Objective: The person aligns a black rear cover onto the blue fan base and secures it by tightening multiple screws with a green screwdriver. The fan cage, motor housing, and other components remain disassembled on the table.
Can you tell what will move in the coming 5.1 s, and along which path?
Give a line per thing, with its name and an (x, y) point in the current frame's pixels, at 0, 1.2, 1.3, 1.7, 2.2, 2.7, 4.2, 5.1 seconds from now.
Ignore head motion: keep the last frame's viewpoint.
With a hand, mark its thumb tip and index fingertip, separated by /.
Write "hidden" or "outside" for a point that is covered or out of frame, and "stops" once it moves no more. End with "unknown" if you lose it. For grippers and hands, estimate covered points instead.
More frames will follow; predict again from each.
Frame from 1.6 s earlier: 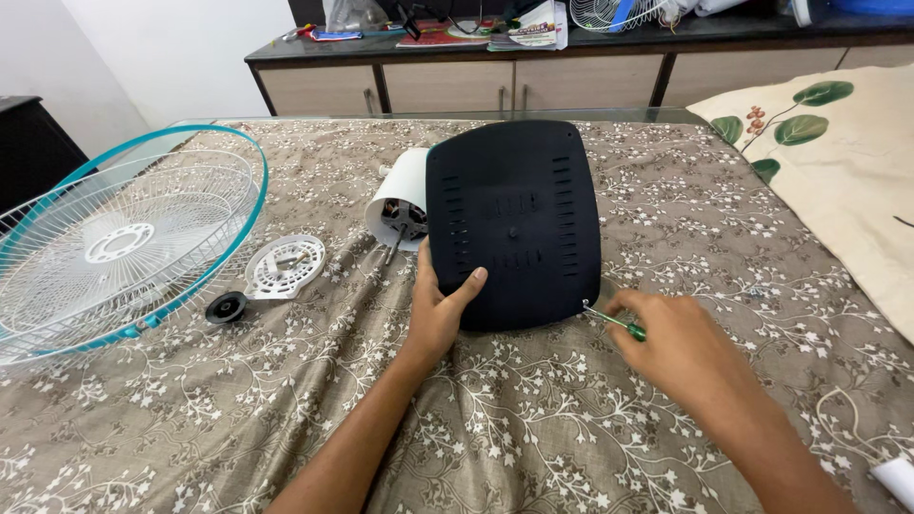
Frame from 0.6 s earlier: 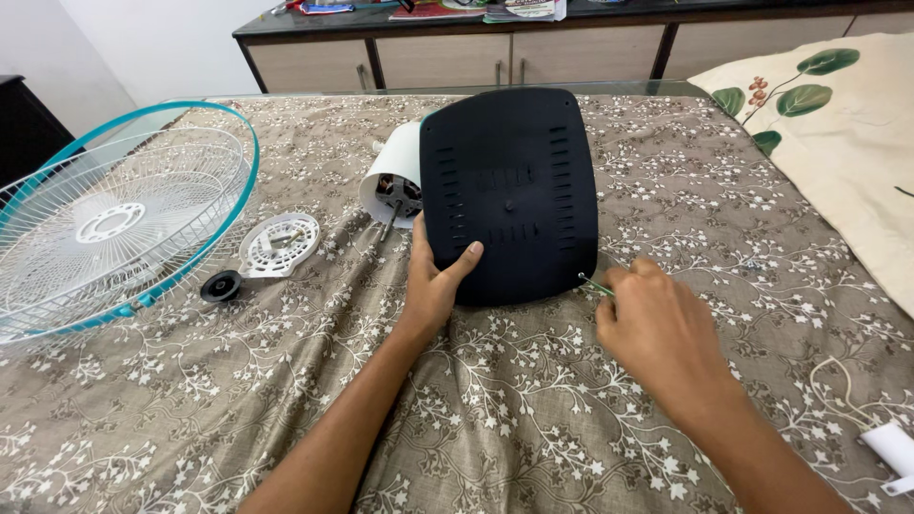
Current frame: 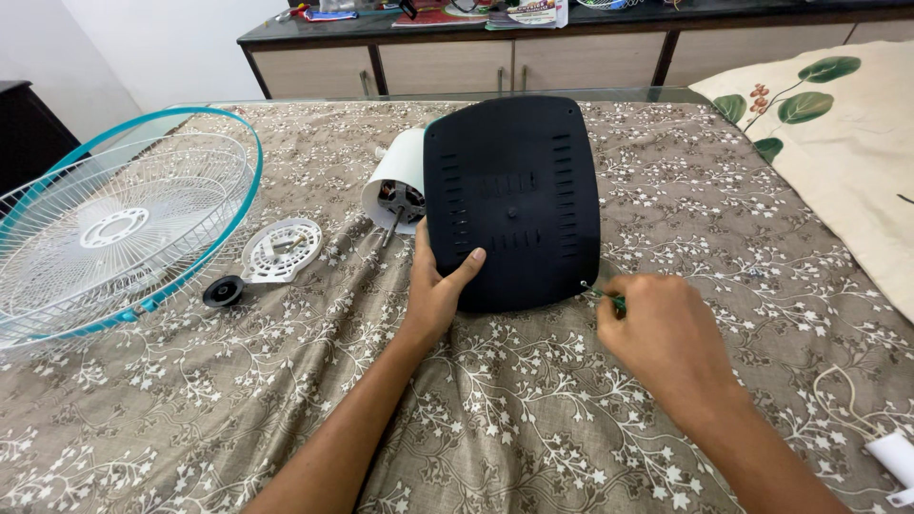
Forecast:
left hand: (481, 250)/(449, 208) (480, 250)/(449, 208) (480, 250)/(447, 210) (478, 252)/(447, 210) (479, 251)/(447, 208) (479, 251)/(447, 208) (482, 251)/(448, 204) (497, 258)/(477, 231)

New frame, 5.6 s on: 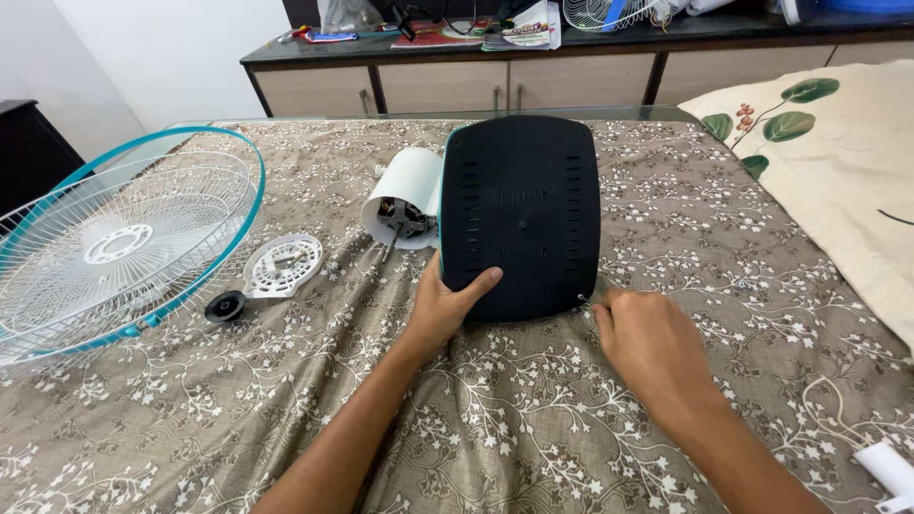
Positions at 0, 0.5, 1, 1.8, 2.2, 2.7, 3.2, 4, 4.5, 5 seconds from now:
right hand: (599, 310)/(611, 318) (612, 324)/(614, 313) (603, 304)/(611, 329) (602, 315)/(610, 317) (597, 311)/(613, 311) (599, 310)/(603, 315) (607, 322)/(607, 315) (602, 312)/(607, 315) stops

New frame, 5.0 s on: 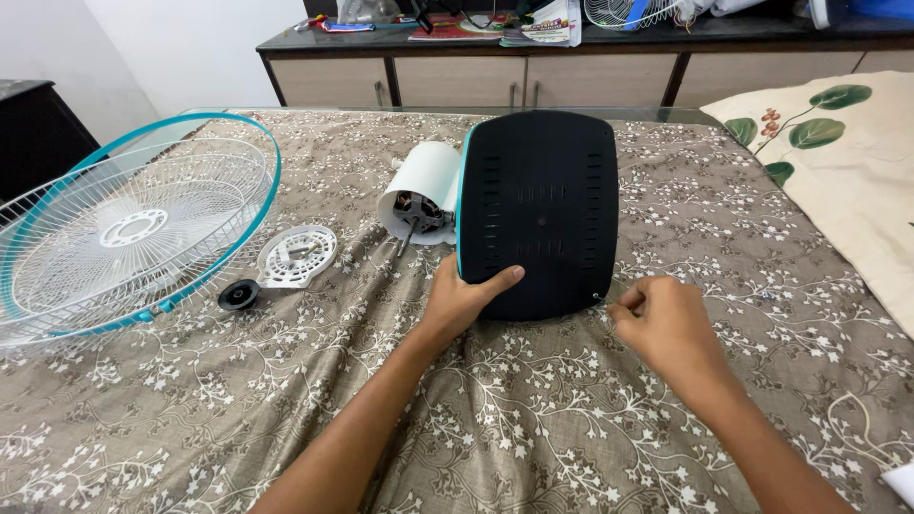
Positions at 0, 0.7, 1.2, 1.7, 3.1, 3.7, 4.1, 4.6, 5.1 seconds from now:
right hand: (617, 315)/(616, 314) (625, 322)/(625, 318) (612, 311)/(617, 316) (624, 332)/(635, 311) (613, 311)/(622, 309) (608, 309)/(611, 316) (635, 310)/(628, 304) (633, 308)/(628, 302) (630, 308)/(620, 305)

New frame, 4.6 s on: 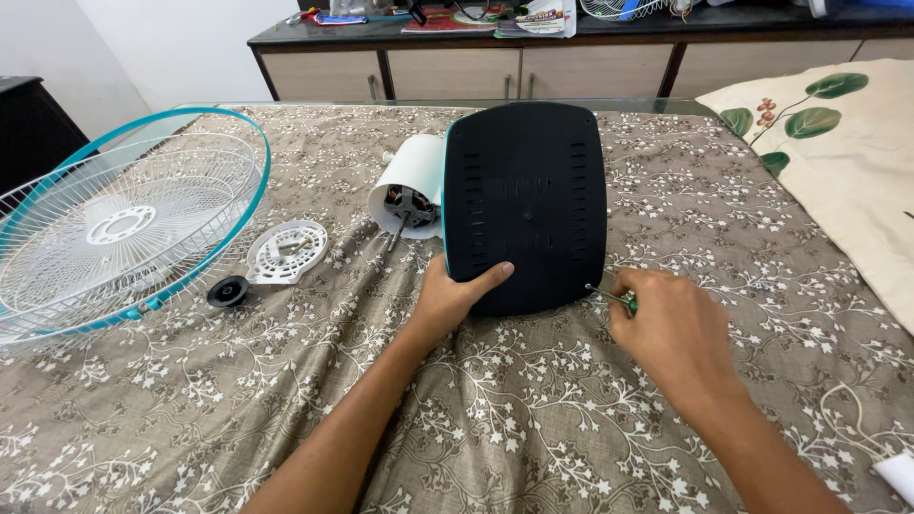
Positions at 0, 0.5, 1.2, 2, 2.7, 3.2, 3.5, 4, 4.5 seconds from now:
green screwdriver: (621, 300) (597, 291) (597, 290) (604, 293) (638, 305) (637, 306) (637, 304) (613, 298) (618, 296)

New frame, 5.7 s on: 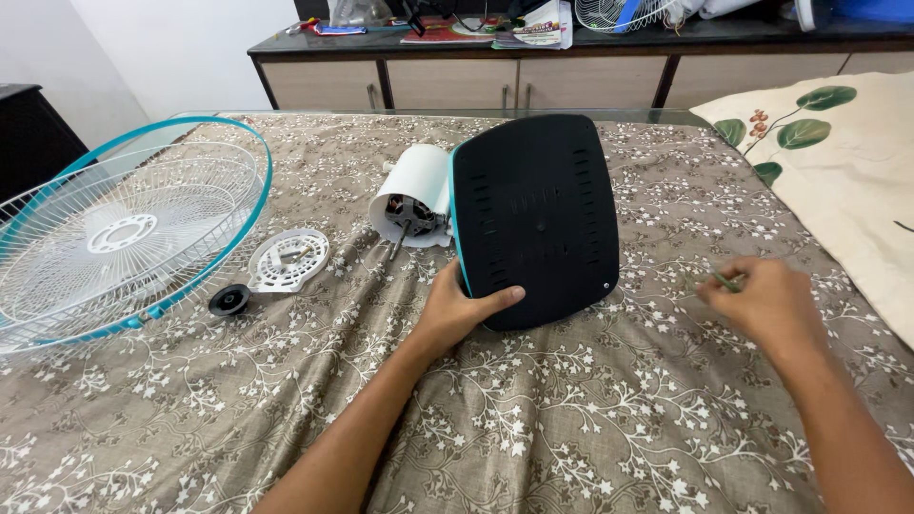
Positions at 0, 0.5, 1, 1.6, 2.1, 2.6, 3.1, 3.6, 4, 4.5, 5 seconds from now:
green screwdriver: (725, 281) (794, 288) (794, 285) (619, 299) (523, 340) (516, 341) (518, 339) (513, 339) (542, 301) (531, 338) (527, 337)
small silver screw: hidden hidden hidden (594, 271) (495, 324) stops
left hand: (518, 299)/(494, 267) (509, 292)/(488, 257) (510, 290)/(492, 251) (477, 259)/(467, 248) (489, 262)/(482, 280) (485, 257)/(478, 284) (485, 260)/(473, 293) (485, 262)/(473, 295) (488, 264)/(482, 289) (488, 261)/(484, 295) (486, 260)/(482, 296)
right hand: (699, 295)/(714, 289) (782, 303)/(772, 292) (769, 300)/(771, 294) (604, 285)/(601, 276) (508, 339)/(501, 323) (501, 337)/(499, 328) (496, 329)/(500, 321) (500, 332)/(501, 322) (542, 332)/(538, 289) (523, 344)/(523, 323) (518, 344)/(519, 328)

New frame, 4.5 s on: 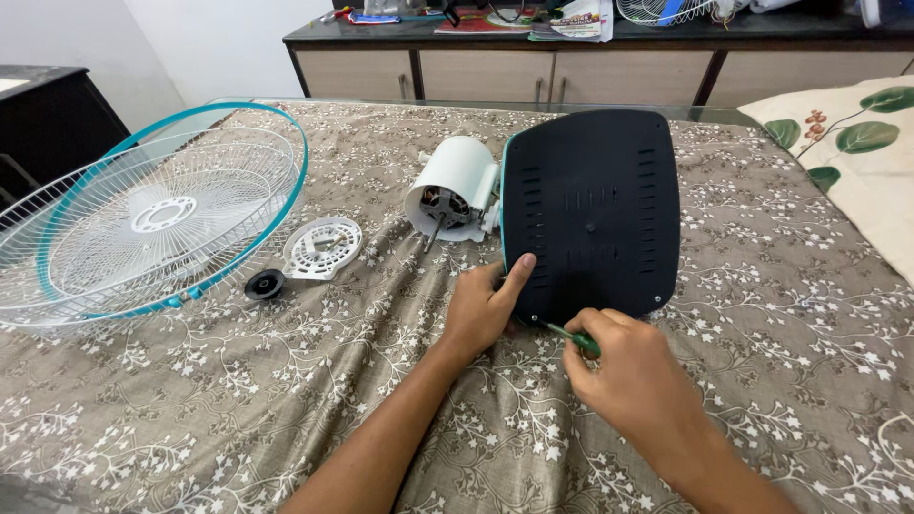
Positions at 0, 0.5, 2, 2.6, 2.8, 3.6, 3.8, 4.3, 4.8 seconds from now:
green screwdriver: (574, 338) (570, 337) (563, 340) (548, 330) (550, 340) (555, 353) (552, 344) stops
right hand: (566, 343)/(566, 322) (561, 343)/(562, 327) (558, 344)/(563, 331) (550, 348)/(560, 338) (558, 365)/(554, 341) (540, 347)/(570, 359) (541, 346)/(554, 328) (544, 358)/(564, 363) (542, 348)/(563, 325)

